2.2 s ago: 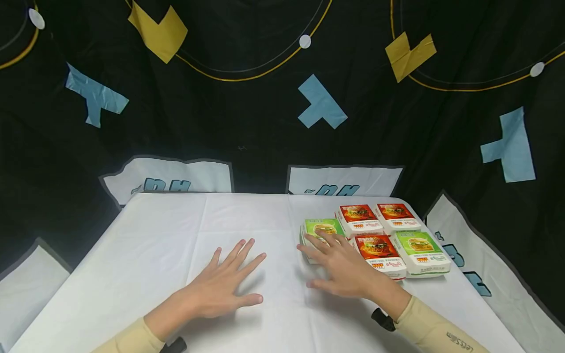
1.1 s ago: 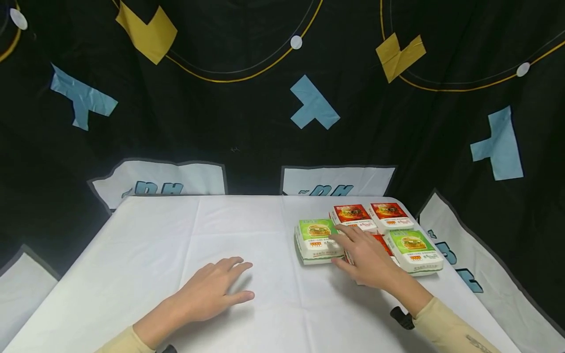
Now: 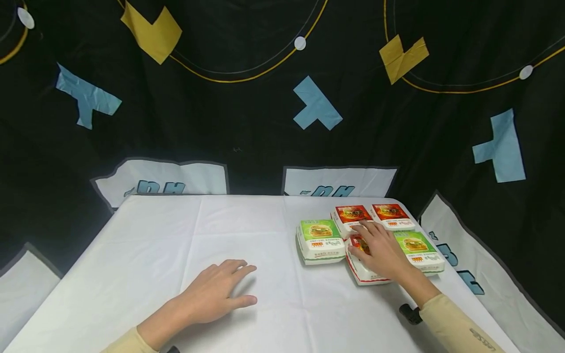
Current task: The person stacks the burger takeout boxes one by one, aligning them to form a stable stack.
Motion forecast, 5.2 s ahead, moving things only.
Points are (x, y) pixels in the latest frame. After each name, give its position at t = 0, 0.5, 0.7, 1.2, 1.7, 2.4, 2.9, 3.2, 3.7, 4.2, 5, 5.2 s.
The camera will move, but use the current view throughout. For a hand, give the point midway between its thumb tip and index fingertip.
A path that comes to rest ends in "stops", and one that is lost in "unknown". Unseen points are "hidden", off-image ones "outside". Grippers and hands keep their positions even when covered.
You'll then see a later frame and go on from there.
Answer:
green and white burger box: (320, 240) (320, 240) (320, 240) (320, 240) (320, 240) (320, 240) (322, 241) (320, 240) (321, 240) (319, 241) (308, 240) (305, 239)
left hand: (249, 281) (253, 281) (260, 279) (278, 266) (291, 258) (307, 242) (312, 238) (313, 237) (313, 238) (312, 239) (300, 239) (296, 239)

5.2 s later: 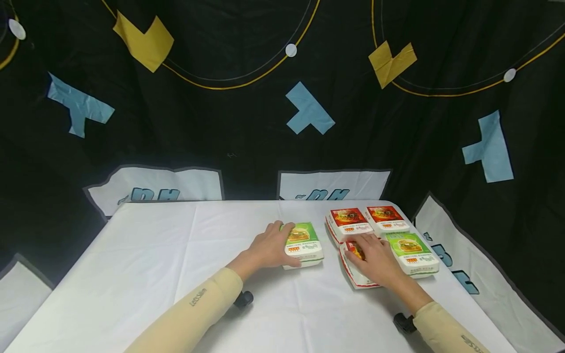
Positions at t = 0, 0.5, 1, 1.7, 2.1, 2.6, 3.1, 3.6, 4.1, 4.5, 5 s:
green and white burger box: (300, 243) (290, 244) (278, 244) (267, 245) (262, 245) (258, 245) stops
red and white burger box: (368, 261) (368, 261) (368, 261) (368, 261) (368, 261) (367, 263) (366, 263) (366, 263) (364, 264) (360, 264) (352, 261)
left hand: (291, 243) (282, 244) (270, 243) (259, 244) (253, 244) stops
right hand: (338, 245) (340, 244) (341, 245) (343, 248) (343, 252) (346, 260) (349, 264) (349, 262) (347, 264) (343, 263) (335, 261)

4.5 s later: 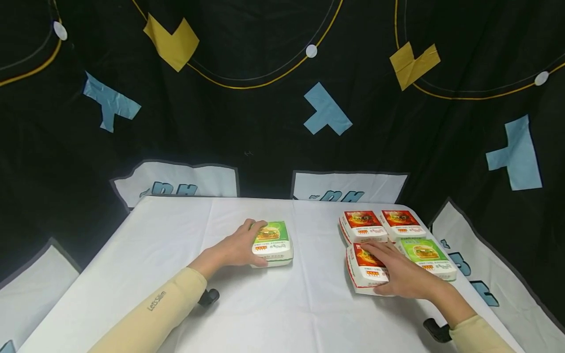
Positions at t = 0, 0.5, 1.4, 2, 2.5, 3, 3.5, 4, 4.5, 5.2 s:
red and white burger box: (373, 267) (365, 263) (342, 252) (325, 240) (314, 234) (308, 231) (302, 229) (298, 226) (292, 226) (286, 228)
right hand: (356, 265) (349, 262) (329, 251) (311, 241) (301, 235) (295, 232) (290, 229) (285, 229) (280, 227) (274, 229)

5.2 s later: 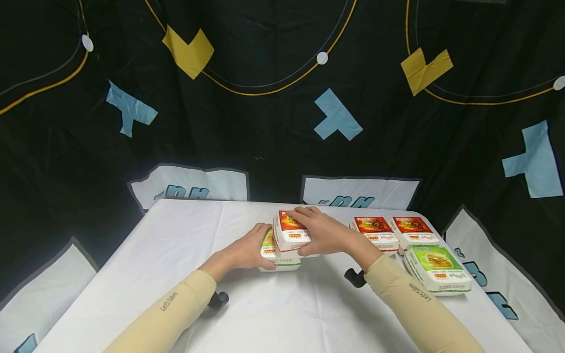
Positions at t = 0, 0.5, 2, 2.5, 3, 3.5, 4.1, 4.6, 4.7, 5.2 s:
red and white burger box: (296, 231) (296, 232) (289, 232) (288, 231) (286, 231) stops
right hand: (284, 232) (284, 233) (277, 232) (275, 231) (274, 231) stops

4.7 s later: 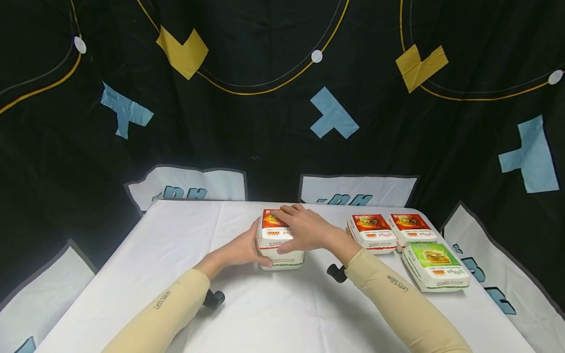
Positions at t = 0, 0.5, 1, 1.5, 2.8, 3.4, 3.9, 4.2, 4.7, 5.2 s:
right hand: (267, 231) (267, 230) (267, 231) (267, 232) (272, 231) (290, 232) (311, 235) (324, 236) (344, 241) (364, 249)

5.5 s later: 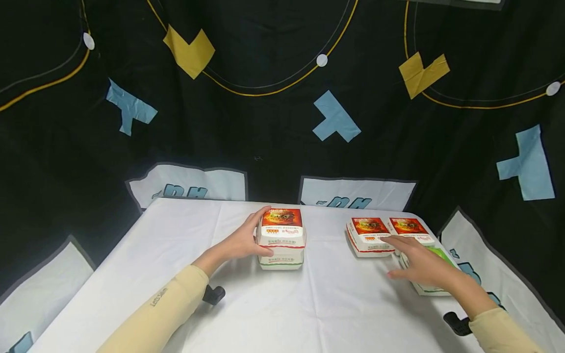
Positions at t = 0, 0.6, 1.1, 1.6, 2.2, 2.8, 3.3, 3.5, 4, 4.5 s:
right hand: (374, 255) (391, 260) (401, 263) (403, 267) (408, 272) (413, 274) (412, 274) (412, 275) (411, 274) (404, 271)

